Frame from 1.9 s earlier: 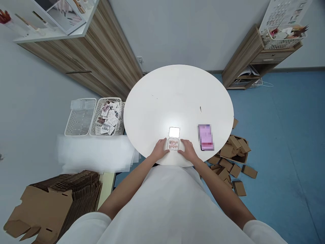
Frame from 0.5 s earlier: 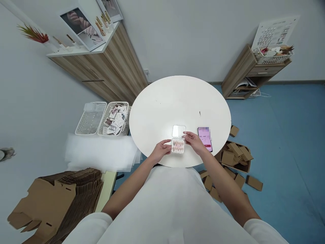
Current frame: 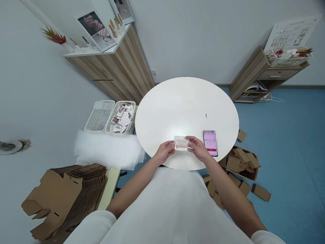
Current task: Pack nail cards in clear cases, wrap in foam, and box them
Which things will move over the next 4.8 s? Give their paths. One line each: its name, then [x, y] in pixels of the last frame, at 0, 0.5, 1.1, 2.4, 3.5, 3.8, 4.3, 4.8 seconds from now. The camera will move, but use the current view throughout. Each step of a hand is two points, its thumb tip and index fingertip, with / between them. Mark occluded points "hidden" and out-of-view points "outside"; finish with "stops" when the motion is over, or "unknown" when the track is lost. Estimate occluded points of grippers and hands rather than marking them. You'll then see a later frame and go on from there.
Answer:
clear plastic case with pink nail card: [181, 144] [184, 144] [184, 140] [160, 138] [142, 123] stops
left hand: [175, 146]/[175, 143] [177, 144]/[177, 142] [179, 145]/[177, 141] [157, 146]/[156, 131] [139, 128]/[139, 120] [139, 129]/[138, 120] [138, 132]/[136, 124] [140, 143]/[141, 140]
right hand: [189, 142]/[187, 139] [191, 142]/[188, 138] [190, 142]/[191, 139] [164, 141]/[168, 132] [143, 128]/[143, 121] [142, 129]/[144, 121] [145, 133]/[146, 124] [148, 143]/[146, 143]

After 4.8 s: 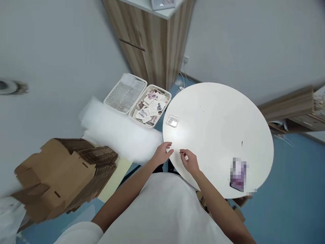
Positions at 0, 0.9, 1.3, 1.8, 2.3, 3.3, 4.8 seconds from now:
white foam sheet: [121, 134] [121, 134] [121, 129] [121, 129] [121, 131] [194, 148] [187, 146]
left hand: [173, 150]/[172, 144] [131, 156]/[131, 150] [136, 152]/[134, 144] [138, 151]/[133, 143] [132, 146]/[127, 143] [192, 156]/[194, 145] [183, 151]/[180, 142]
right hand: [183, 155]/[179, 151] [141, 154]/[142, 149] [137, 147]/[140, 141] [135, 139]/[139, 136] [144, 139]/[144, 133] [213, 190]/[211, 180] [206, 166]/[204, 159]

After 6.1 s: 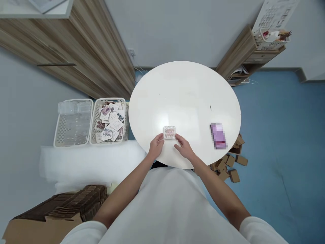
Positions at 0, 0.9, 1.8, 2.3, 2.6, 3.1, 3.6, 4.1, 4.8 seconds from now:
clear plastic case with pink nail card: [169, 133] [193, 149] [193, 149] [191, 153] [192, 154] [190, 153] [190, 164] hidden hidden
white foam sheet: [175, 129] [175, 129] [180, 134] [181, 131] [181, 131] [181, 131] [178, 138] [177, 135] [176, 133]
left hand: [162, 141]/[163, 134] [184, 159]/[183, 153] [180, 159]/[181, 158] [181, 153]/[183, 150] [184, 160]/[189, 157] [184, 159]/[186, 154] [185, 165]/[185, 161] [186, 155]/[185, 151] [180, 146]/[178, 141]
right hand: [175, 146]/[175, 135] [194, 161]/[192, 155] [194, 167]/[194, 160] [196, 154]/[195, 155] [197, 155]/[196, 151] [190, 160]/[188, 153] [189, 165]/[188, 159] [191, 153]/[189, 148] [188, 145]/[187, 142]

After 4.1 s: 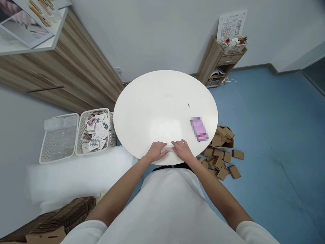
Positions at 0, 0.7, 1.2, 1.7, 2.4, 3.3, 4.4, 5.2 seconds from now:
left hand: [168, 150]/[168, 147] [163, 144]/[163, 140] [165, 154]/[166, 145] [162, 144]/[163, 142] [160, 140]/[157, 134] [180, 149]/[178, 139] [179, 151]/[178, 141] [169, 142]/[164, 142]
right hand: [173, 148]/[171, 144] [171, 141]/[170, 139] [172, 153]/[169, 146] [169, 141]/[170, 140] [180, 141]/[183, 133] [180, 137]/[178, 134] [180, 142]/[177, 132] [178, 144]/[178, 134]

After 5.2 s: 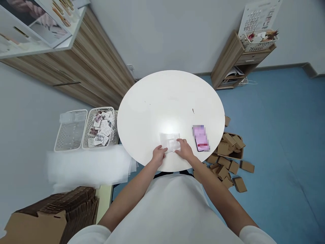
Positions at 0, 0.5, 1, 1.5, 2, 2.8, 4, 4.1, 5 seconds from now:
white foam sheet: [171, 143] [170, 146] [169, 145] [169, 147] [167, 155] [167, 148] [166, 147] [167, 146] [143, 138]
left hand: [166, 148]/[162, 147] [171, 156]/[171, 153] [169, 160]/[172, 153] [168, 161]/[170, 153] [164, 167]/[168, 157] [161, 151]/[161, 147] [159, 148]/[155, 148] [160, 148]/[156, 147] [138, 142]/[137, 138]
right hand: [176, 151]/[177, 141] [173, 157]/[173, 147] [174, 149]/[173, 147] [171, 161]/[169, 150] [170, 165]/[168, 157] [169, 149]/[171, 147] [176, 153]/[177, 150] [174, 152]/[175, 148] [147, 143]/[147, 138]

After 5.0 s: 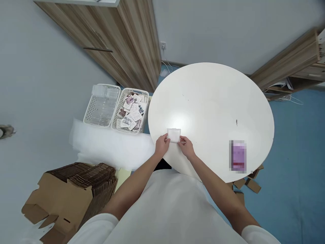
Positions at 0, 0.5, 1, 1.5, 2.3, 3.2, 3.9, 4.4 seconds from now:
white foam sheet: [174, 136] [156, 122] stops
left hand: [169, 139]/[168, 134] [154, 127]/[151, 120] [155, 129]/[148, 121] [168, 150]/[169, 143] [184, 167]/[181, 160] [172, 173]/[169, 166] [157, 171]/[157, 163] [155, 165]/[155, 158]
right hand: [179, 143]/[179, 137] [160, 130]/[161, 122] [161, 133]/[167, 124] [186, 162]/[189, 156] [200, 170]/[198, 164] [188, 169]/[186, 164] [170, 170]/[171, 165] [172, 159]/[172, 154]

